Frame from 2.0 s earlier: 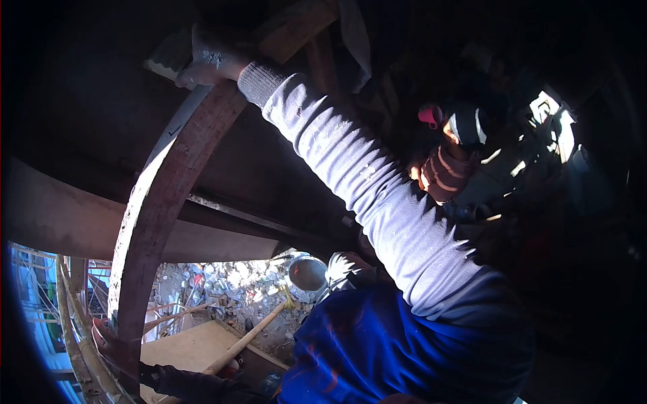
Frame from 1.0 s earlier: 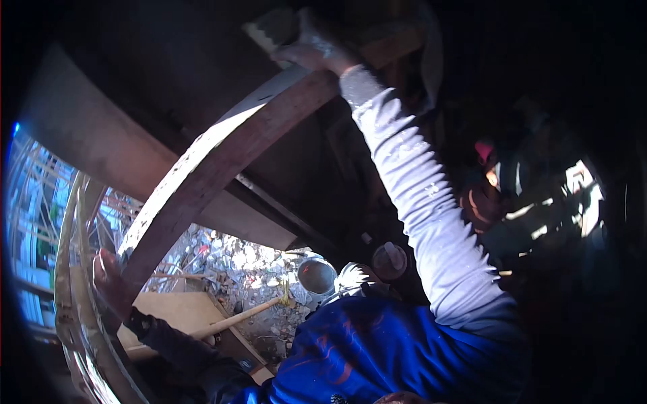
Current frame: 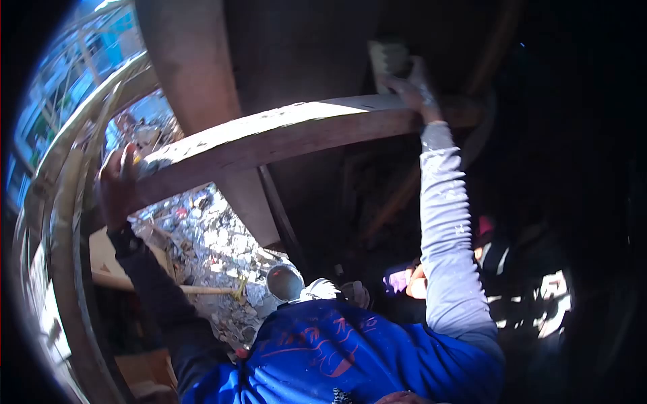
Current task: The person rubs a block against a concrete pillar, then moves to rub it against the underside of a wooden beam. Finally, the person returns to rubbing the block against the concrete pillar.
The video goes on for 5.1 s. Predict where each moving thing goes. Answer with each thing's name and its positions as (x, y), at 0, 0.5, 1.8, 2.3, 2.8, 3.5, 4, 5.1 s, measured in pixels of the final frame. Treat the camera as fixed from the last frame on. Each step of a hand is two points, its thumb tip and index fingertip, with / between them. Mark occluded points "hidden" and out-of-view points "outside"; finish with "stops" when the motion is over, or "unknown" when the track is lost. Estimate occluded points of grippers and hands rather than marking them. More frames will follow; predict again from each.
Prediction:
left hand: (131, 150)/(125, 156) (125, 146)/(125, 152) (127, 145)/(125, 151) (130, 146)/(125, 150) (128, 152)/(122, 148) (143, 130)/(138, 147) (127, 149)/(123, 152) unknown

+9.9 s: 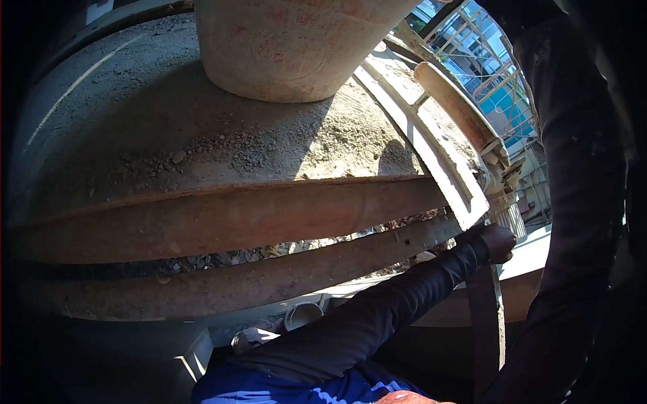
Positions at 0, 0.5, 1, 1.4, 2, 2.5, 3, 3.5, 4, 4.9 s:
green sponge block with zigzag edge: hidden hidden (591, 269) (529, 300) (507, 302) (507, 302) (528, 292) (540, 287) (503, 299) (491, 298)
right hand: (436, 51)/(439, 34) (515, 55)/(515, 37) (584, 284)/(602, 258) (526, 316)/(541, 301) (508, 316)/(517, 298) (505, 318)/(519, 296) (523, 310)/(536, 290) (535, 301)/(551, 281) (504, 314)/(511, 296) (483, 314)/(484, 310)

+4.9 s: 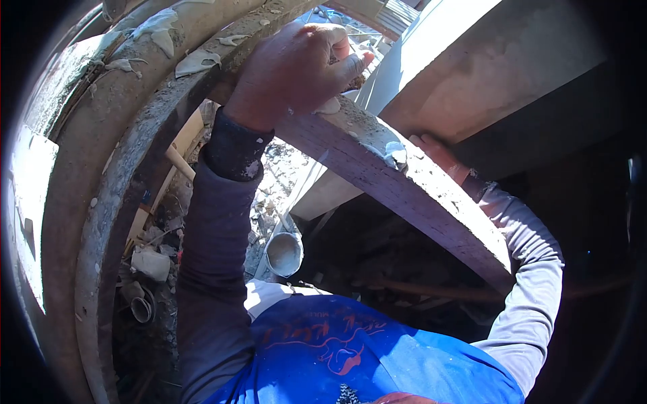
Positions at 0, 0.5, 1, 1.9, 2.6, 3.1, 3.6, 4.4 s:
green sponge block with zigzag edge: (402, 124) (391, 129) (447, 67) (396, 126) (422, 146) (576, 222) (361, 277) (316, 185)
left hand: (371, 62)/(334, 54) (371, 62)/(341, 57) (372, 62)/(342, 56) (377, 63)/(343, 55) (373, 61)/(338, 58) (343, 58)/(337, 36) (343, 309)/(365, 274) (318, 185)/(317, 162)
right hand: (412, 148)/(409, 140) (418, 153)/(406, 133) (464, 96)/(466, 71) (420, 147)/(409, 127) (468, 142)/(456, 150) (563, 257)/(593, 226) (389, 280)/(362, 269) (523, 308)/(540, 276)

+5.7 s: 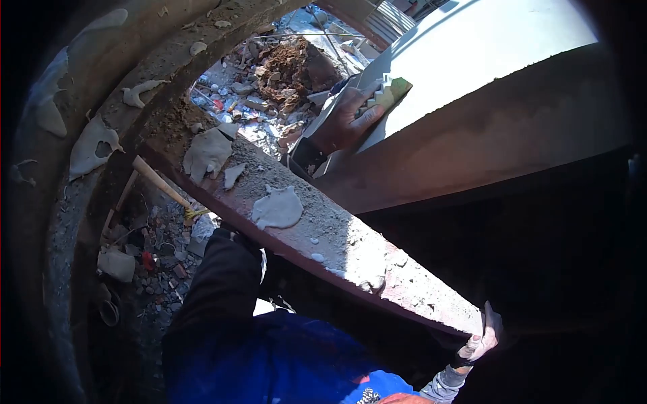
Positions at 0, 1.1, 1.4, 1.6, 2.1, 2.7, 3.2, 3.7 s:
green sponge block with zigzag edge: (384, 99) (412, 77) (496, 54) (453, 49) (510, 17) (346, 142) (336, 144) (244, 249)
left hand: (379, 115)/(377, 85) (404, 92)/(403, 63) (480, 76)/(484, 34) (447, 65)/(444, 32) (505, 38)/(497, 9) (332, 162)/(334, 131) (328, 158)/(325, 133) (247, 258)/(245, 244)

